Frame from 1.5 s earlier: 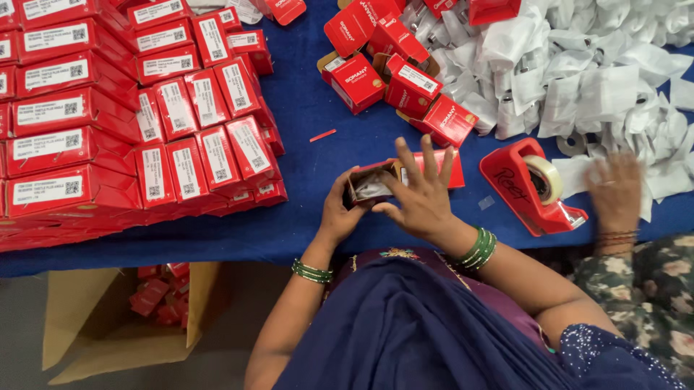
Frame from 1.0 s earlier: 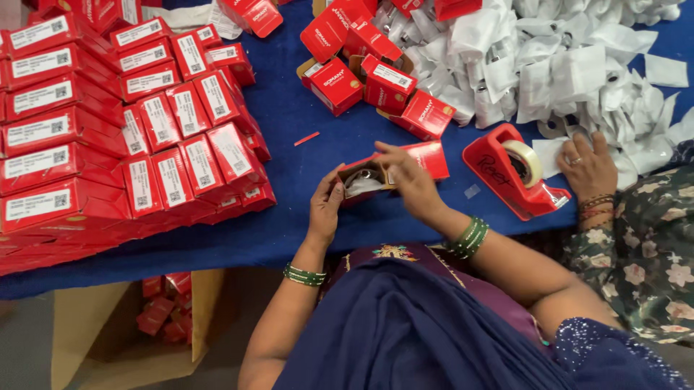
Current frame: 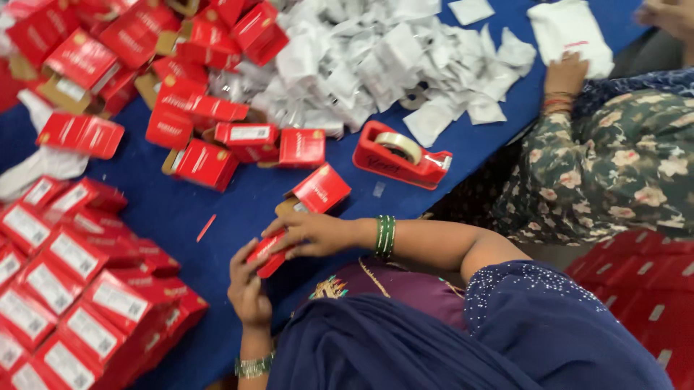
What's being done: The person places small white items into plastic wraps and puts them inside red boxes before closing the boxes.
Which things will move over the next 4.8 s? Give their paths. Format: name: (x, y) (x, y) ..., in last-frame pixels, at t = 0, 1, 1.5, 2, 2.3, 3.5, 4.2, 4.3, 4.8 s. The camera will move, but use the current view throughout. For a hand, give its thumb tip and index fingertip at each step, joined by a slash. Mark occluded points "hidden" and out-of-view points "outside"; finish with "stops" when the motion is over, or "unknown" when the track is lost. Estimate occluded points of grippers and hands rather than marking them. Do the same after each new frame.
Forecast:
small red carton: (268, 253) (267, 242) (265, 245) (261, 246) (260, 249) (260, 251) (261, 252) (262, 249) (232, 254)
strip of clear tape: hidden hidden hidden (431, 159) (431, 166) (424, 156) (432, 158) (431, 160) (293, 259)
left hand: (264, 272)/(265, 255) (275, 257)/(271, 249) (271, 255)/(266, 251) (263, 257)/(257, 253) (262, 259)/(257, 256) (264, 261)/(258, 258) (267, 262)/(259, 257) (274, 260)/(260, 253) (289, 262)/(281, 257)
right hand: (289, 261)/(270, 254) (289, 241)/(273, 243) (422, 155)/(424, 157) (442, 160)/(443, 159) (443, 171)/(443, 171) (435, 158)/(438, 157) (444, 146)/(448, 145) (441, 148)/(442, 147) (301, 258)/(300, 254)

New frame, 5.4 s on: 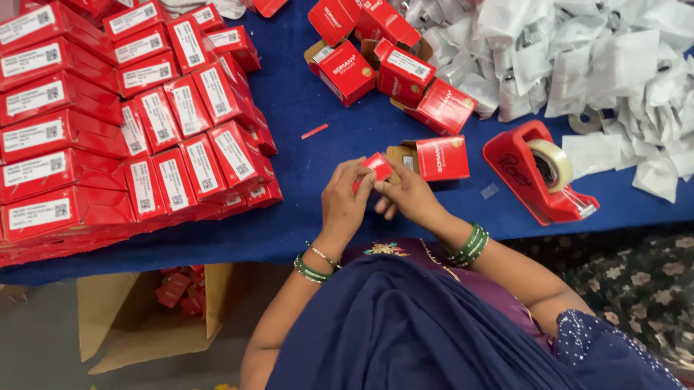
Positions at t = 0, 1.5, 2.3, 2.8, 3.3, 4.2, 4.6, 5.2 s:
small red carton: (372, 172) (362, 197) hidden hidden hidden (381, 170) (389, 180) (323, 180)
left hand: (372, 175)/(366, 167) (342, 186)/(336, 178) unknown
right hand: (378, 186)/(386, 155) (381, 204)/(380, 171) (363, 186)/(359, 165) unknown

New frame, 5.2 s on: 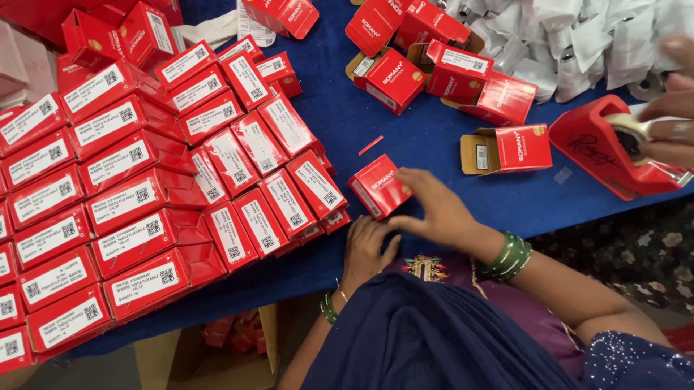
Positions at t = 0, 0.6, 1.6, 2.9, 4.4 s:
small red carton: (380, 186) (349, 183) (366, 182) stops
small red carton: (514, 149) (514, 149) (478, 170) (422, 201) (422, 201)
metal part in white wrap: hidden hidden hidden outside (485, 214)
left hand: (398, 238)/(393, 225) (404, 244)/(391, 247) (412, 238)/(393, 252) (386, 247)/(379, 246) (492, 217)/(477, 197)
right hand: (395, 215)/(402, 167) (356, 208)/(355, 167) (472, 190)/(497, 147) outside outside

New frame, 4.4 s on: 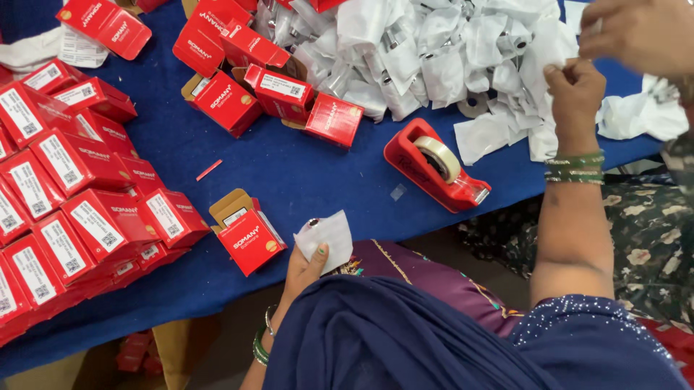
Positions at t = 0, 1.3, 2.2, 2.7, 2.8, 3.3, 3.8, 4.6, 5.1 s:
small red carton: (248, 236) (248, 236) (248, 236) (248, 236) (248, 236) (279, 253) (305, 211) (306, 208) (318, 205)
metal part in white wrap: (324, 241) (269, 245) (256, 232) (282, 262) (270, 265) (254, 241) (297, 222) (300, 224) hidden
flat white pouch: (554, 60) (293, 216) (285, 238) (287, 254) (275, 254) (256, 236) (297, 219) (301, 221) hidden
left hand: (324, 245)/(322, 222) (293, 252)/(271, 218) (240, 263)/(250, 216) (298, 272)/(229, 227) (288, 275)/(207, 236) (280, 265)/(243, 234) (316, 233)/(297, 205) (301, 237)/(297, 199) (304, 210)/(307, 198)
right hand: (548, 65)/(558, 63) (300, 231)/(302, 175) (295, 229)/(303, 223) (295, 261)/(270, 243) (292, 251)/(270, 237) (279, 246)/(265, 232) (305, 222)/(288, 210) (320, 243)/(306, 216) (322, 200)/(314, 196)

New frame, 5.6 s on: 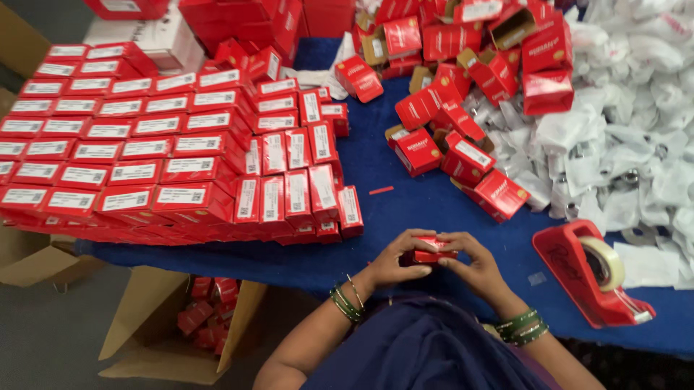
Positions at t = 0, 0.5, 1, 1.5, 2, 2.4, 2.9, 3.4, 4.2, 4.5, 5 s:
small red carton: (432, 249) (447, 239) (448, 244) (442, 245) (437, 242) (442, 239) (438, 236) (409, 227) (394, 183) (339, 149) (343, 152)
small red carton: (416, 151) (416, 151) (416, 151) (416, 151) (416, 151) (416, 151) (416, 151) (416, 151) (416, 151) (416, 151) (384, 152)
strip of clear tape: hidden hidden (616, 273) (617, 281) (616, 293) (539, 275) (434, 250) hidden hidden hidden hidden
left hand: (421, 265)/(431, 253) (432, 262)/(437, 251) (422, 253)/(423, 244) (414, 250)/(414, 239) (412, 248)/(411, 237) (422, 254)/(423, 243) (426, 257)/(435, 243) (395, 229)/(394, 208) (366, 257)/(367, 249) stops
right hand: (443, 263)/(442, 252) (447, 267)/(439, 251) (623, 267)/(618, 276) (628, 294)/(630, 297) (628, 312)/(628, 301) (553, 288)/(544, 282) (436, 252)/(449, 223) (424, 261)/(426, 234) (401, 184)/(410, 162) (347, 164)/(352, 148) (381, 171)/(394, 145)

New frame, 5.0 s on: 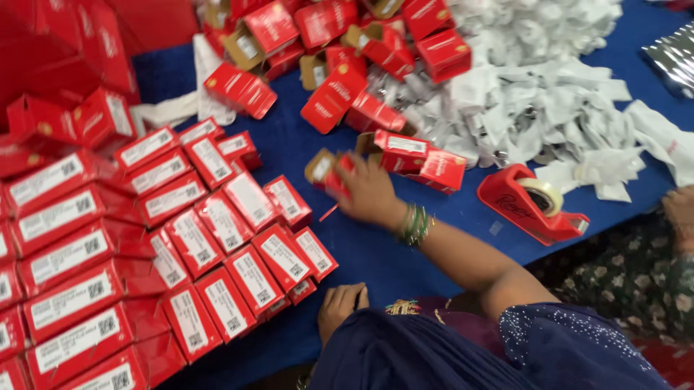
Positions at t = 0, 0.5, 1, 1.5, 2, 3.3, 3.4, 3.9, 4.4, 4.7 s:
small red carton: (335, 175) (423, 247) stops
metal part in white wrap: hidden hidden hidden (504, 140) (478, 255) (421, 270) (423, 265) (451, 265) (445, 266) (450, 272)
flat white pouch: hidden hidden hidden hidden hidden (598, 180) (561, 203) (494, 248) (486, 251) (488, 227)
left hand: (364, 290)/(361, 285) (359, 275)/(358, 270) (334, 287)/(331, 282) (319, 302)/(315, 297) (436, 265)/(423, 239) (428, 259)/(422, 258) (433, 258)/(427, 253) (465, 257)/(458, 261) (454, 255)/(447, 257) (460, 262)/(455, 249)
right hand: (337, 193)/(339, 161) (457, 218)/(464, 188) (556, 164)/(549, 152) (514, 155)/(513, 153) (563, 246)/(557, 232) (619, 176)/(626, 166) (583, 195)/(588, 187) (521, 252)/(515, 232) (504, 273)/(493, 241) (501, 249)/(483, 232)

